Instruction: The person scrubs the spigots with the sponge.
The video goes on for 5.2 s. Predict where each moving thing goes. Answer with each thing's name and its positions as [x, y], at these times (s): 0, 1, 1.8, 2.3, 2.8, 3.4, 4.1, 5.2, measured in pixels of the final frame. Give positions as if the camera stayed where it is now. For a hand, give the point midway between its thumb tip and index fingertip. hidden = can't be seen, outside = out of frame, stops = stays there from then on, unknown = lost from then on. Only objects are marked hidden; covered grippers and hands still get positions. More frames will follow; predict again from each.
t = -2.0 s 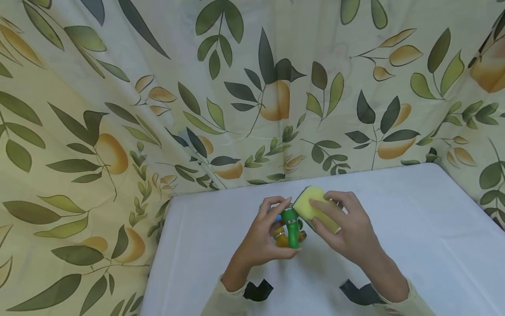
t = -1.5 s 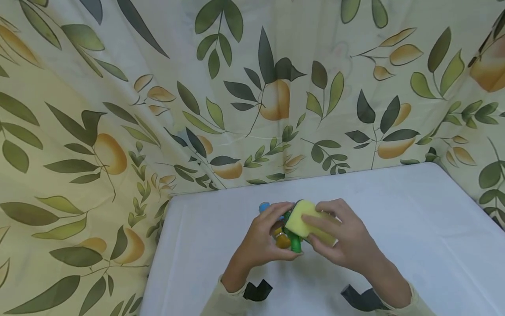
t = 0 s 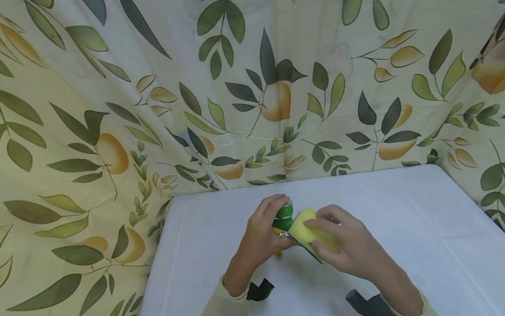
green spigot: [283, 220] [287, 223] [279, 220] [286, 210] [286, 204] [292, 209] [279, 223] [291, 235]
yellow sponge with dark scouring pad: [312, 234] [315, 224] [299, 226] [293, 237] [295, 228] [296, 234] [305, 230] [314, 212]
left hand: [305, 220] [294, 207] [296, 203] [293, 200] [299, 206] [301, 207] [293, 205] [304, 220]
right hand: [319, 231] [319, 223] [305, 222] [297, 237] [300, 230] [301, 237] [310, 232] [317, 215]

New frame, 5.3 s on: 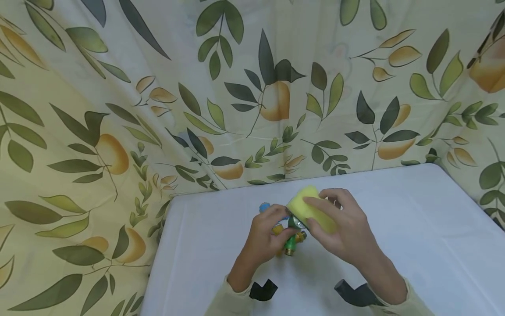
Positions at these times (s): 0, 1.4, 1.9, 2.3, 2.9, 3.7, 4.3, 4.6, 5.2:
green spigot: [292, 235] [290, 236] [293, 231] [295, 232] [285, 209] [281, 213] [279, 206] [279, 211] [281, 214]
yellow sponge with dark scouring pad: [311, 210] [306, 220] [310, 208] [308, 206] [314, 207] [303, 222] [294, 233] [311, 211] [306, 226]
left hand: [306, 221] [299, 211] [302, 211] [302, 213] [284, 195] [286, 198] [279, 195] [281, 197] [287, 199]
right hand: [315, 212] [313, 218] [314, 212] [313, 210] [320, 206] [309, 222] [304, 230] [321, 209] [312, 220]

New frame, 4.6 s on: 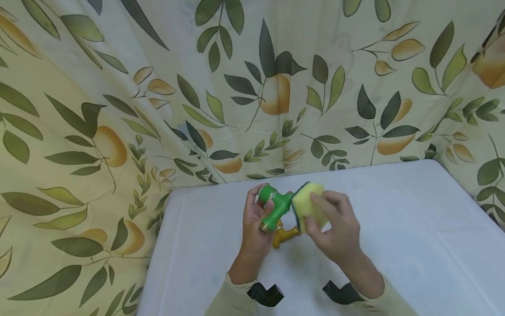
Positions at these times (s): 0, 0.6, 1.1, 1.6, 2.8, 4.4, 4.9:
yellow sponge with dark scouring pad: [309, 206] [304, 221] [298, 234] hidden [317, 199] hidden hidden
left hand: [280, 192] [286, 194] [285, 191] [277, 190] [290, 204] [286, 205] [279, 202]
right hand: [320, 204] [310, 215] [305, 233] unknown

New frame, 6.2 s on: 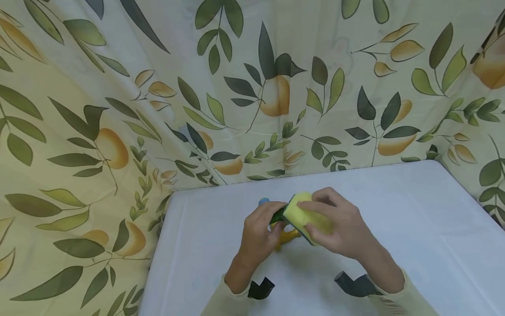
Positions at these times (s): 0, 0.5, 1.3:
green spigot: [279, 215] [264, 184] hidden
yellow sponge with dark scouring pad: [306, 218] [326, 219] hidden
left hand: [296, 213] [269, 176] unknown
right hand: [312, 212] [332, 218] unknown

